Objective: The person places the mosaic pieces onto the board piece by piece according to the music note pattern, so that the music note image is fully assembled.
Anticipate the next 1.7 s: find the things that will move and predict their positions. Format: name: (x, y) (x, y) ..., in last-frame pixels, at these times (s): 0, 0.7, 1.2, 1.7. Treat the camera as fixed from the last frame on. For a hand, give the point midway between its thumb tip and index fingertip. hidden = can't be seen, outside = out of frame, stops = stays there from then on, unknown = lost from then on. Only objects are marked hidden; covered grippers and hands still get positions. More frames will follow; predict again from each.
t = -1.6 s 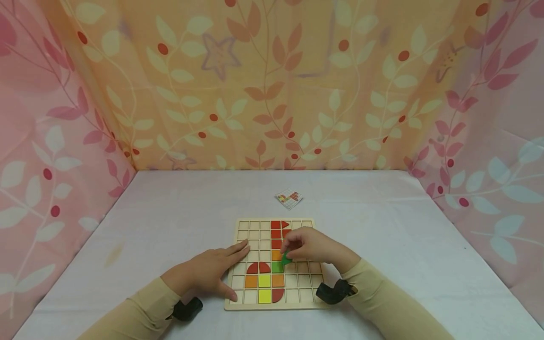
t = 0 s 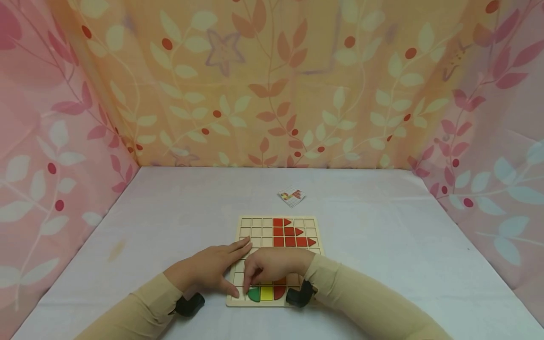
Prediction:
right hand: (246, 290) (253, 298) (252, 291) (249, 288)

